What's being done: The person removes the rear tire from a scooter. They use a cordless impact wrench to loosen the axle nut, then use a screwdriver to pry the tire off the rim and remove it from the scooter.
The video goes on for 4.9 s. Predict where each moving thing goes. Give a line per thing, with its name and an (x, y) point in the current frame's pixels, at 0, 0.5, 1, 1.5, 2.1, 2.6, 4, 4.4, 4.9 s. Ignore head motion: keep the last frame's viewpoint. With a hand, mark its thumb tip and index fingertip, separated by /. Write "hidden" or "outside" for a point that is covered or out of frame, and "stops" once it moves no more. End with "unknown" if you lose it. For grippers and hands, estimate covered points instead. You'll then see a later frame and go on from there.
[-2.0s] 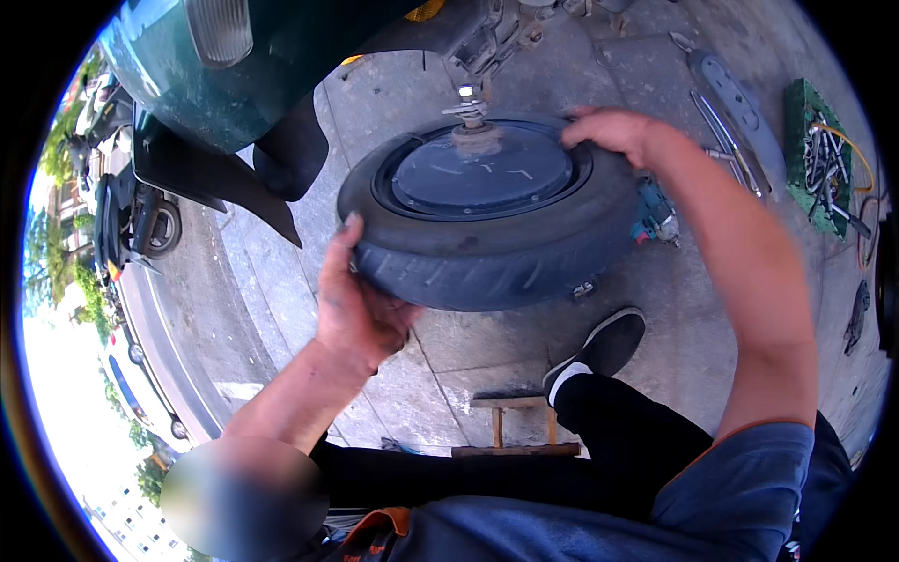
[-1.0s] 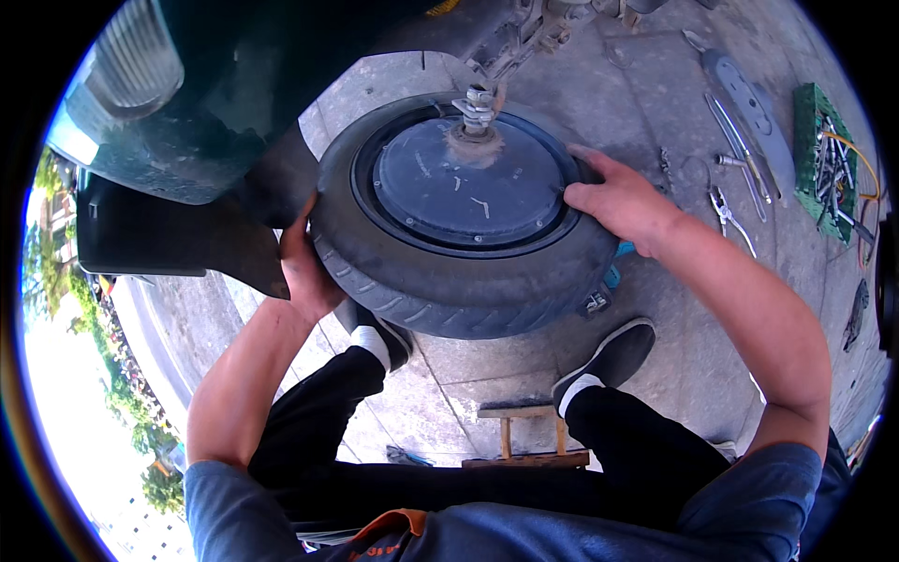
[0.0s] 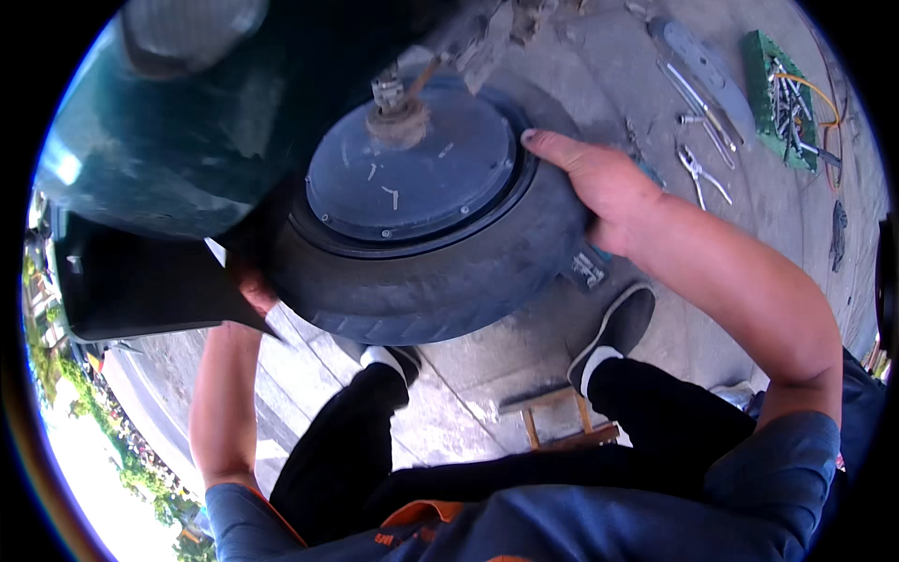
scooter wheel with black tire and hub motor: (419, 197) (504, 206) (532, 177) (559, 173) (626, 153) (615, 150) (553, 114) (595, 107) (576, 108)
teal cordless impact wrench: (597, 253) (597, 253) (597, 253) (597, 253) hidden hidden (572, 213) (578, 221) (582, 223)
left hand: (255, 220)/(285, 215) (350, 245)/(413, 252) (402, 255)/(399, 263) (428, 101)/(437, 101) (527, 100)/(512, 109) (483, 219)/(497, 240) (488, 169)/(501, 191) (584, 181)/(578, 218) (506, 145)/(479, 152)
right hand: (529, 138)/(520, 161) (611, 88)/(595, 111) (620, 26)/(610, 50) (564, 156)/(644, 38) (731, 88)/(693, 59) (726, 83)/(692, 77) (628, 181)/(631, 157) (637, 204)/(645, 184) (643, 201)/(650, 191)

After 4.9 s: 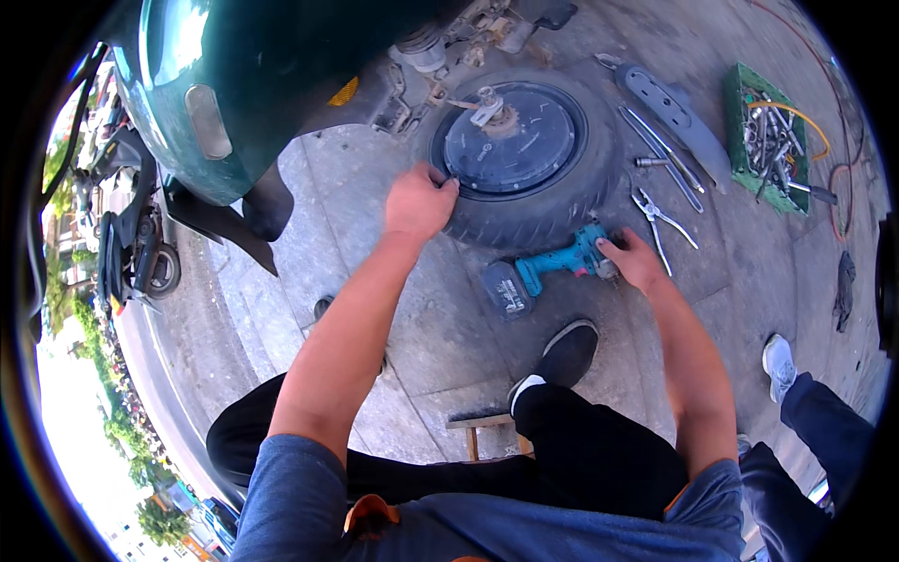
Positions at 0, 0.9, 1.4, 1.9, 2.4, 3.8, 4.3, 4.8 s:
scooter wheel with black tire and hub motor: (517, 152) (493, 169) (490, 165) (485, 162) (482, 162) (480, 166) (491, 170) (488, 168)
left hand: (451, 182)/(434, 187) (428, 198)/(417, 218) (423, 202)/(413, 214) (422, 204)/(411, 213) (415, 202)/(407, 214) (417, 206)/(407, 216) (415, 209)/(408, 214) (416, 215)/(410, 222)

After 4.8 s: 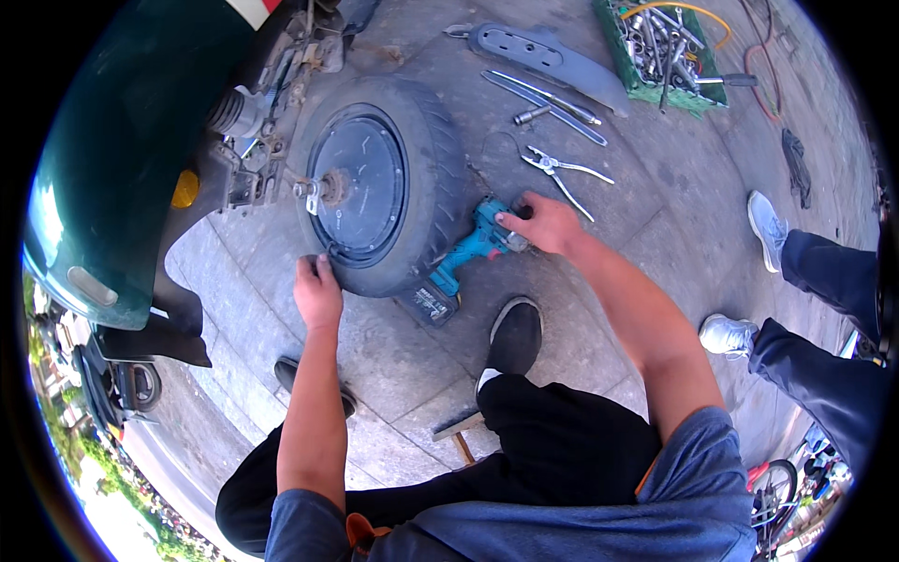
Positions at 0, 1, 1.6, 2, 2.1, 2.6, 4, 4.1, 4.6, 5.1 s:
scooter wheel with black tire and hub motor: (374, 185) (358, 196) (358, 196) (358, 196) (358, 196) (358, 196) (358, 196) (358, 196) (365, 176) (377, 169)
teal cordless impact wrench: (466, 253) (448, 271) stops
long yellow-handled screwdriver: hidden hidden (219, 190) hidden hidden hidden (403, 320) (403, 308) (489, 248) (451, 193)
left hand: (321, 257)/(319, 265) (410, 341)/(405, 338) (220, 212)/(208, 209) (232, 172)/(224, 162) (225, 172)/(218, 165) (228, 319)/(227, 308) (371, 300)/(390, 297) (368, 282)/(387, 282) (341, 237)/(321, 228) (391, 242)/(352, 200)
right hand: (499, 221)/(525, 209) (555, 151)/(564, 147) (622, 425)/(623, 424) (518, 426)/(519, 426) (505, 411)/(506, 411) (536, 375)/(537, 375) (368, 270)/(384, 281) (387, 248)/(394, 260) (444, 177)/(468, 183) (400, 205)/(411, 194)

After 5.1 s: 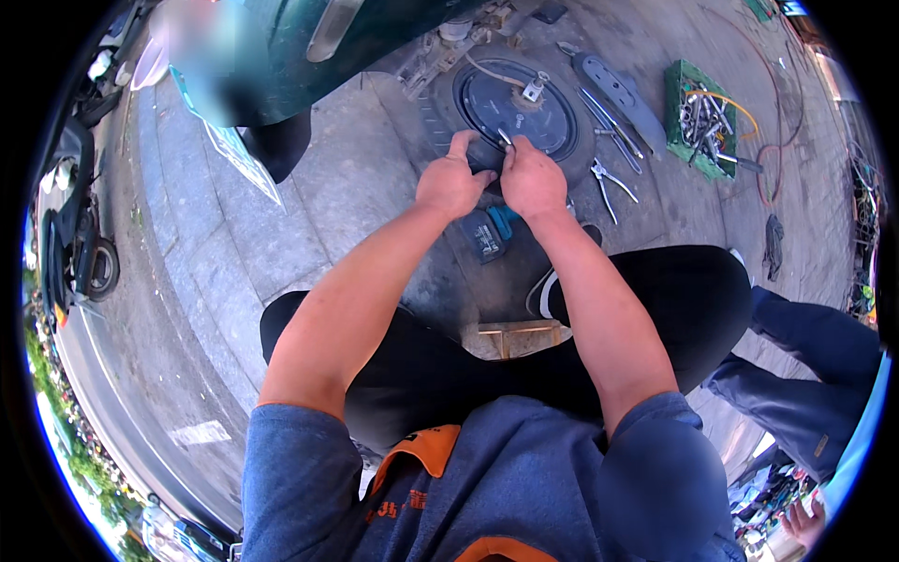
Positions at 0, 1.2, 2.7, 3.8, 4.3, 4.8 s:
long yellow-handled screwdriver: (523, 163) (574, 220) (545, 213) (540, 200) (531, 205) (537, 198)
left hand: (494, 174)/(468, 131) (491, 178)/(499, 135) (478, 180)/(490, 137) (479, 174)/(493, 132) (471, 178)/(485, 135) (474, 180)/(482, 137)
right hand: (512, 151)/(516, 148) (520, 170)/(512, 153) (504, 172)/(500, 151) (497, 168)/(496, 152) stops

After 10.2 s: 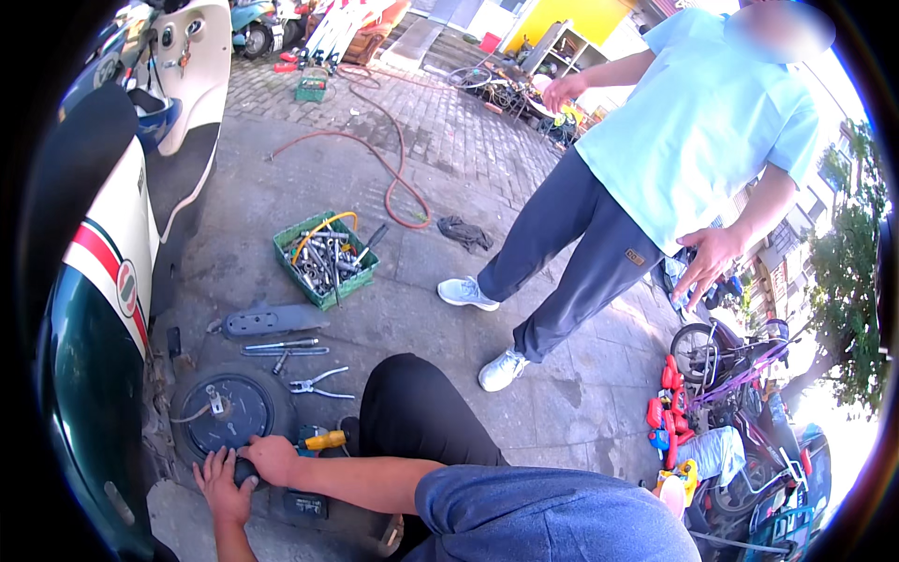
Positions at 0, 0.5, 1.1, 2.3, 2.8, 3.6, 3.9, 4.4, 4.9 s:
left hand: (255, 485)/(230, 455) (255, 485)/(230, 454) (255, 485)/(229, 455) (259, 502)/(217, 472) (211, 469)/(210, 486) (213, 459)/(228, 484) (214, 458)/(230, 483) (209, 461)/(229, 471) (208, 460)/(230, 473)

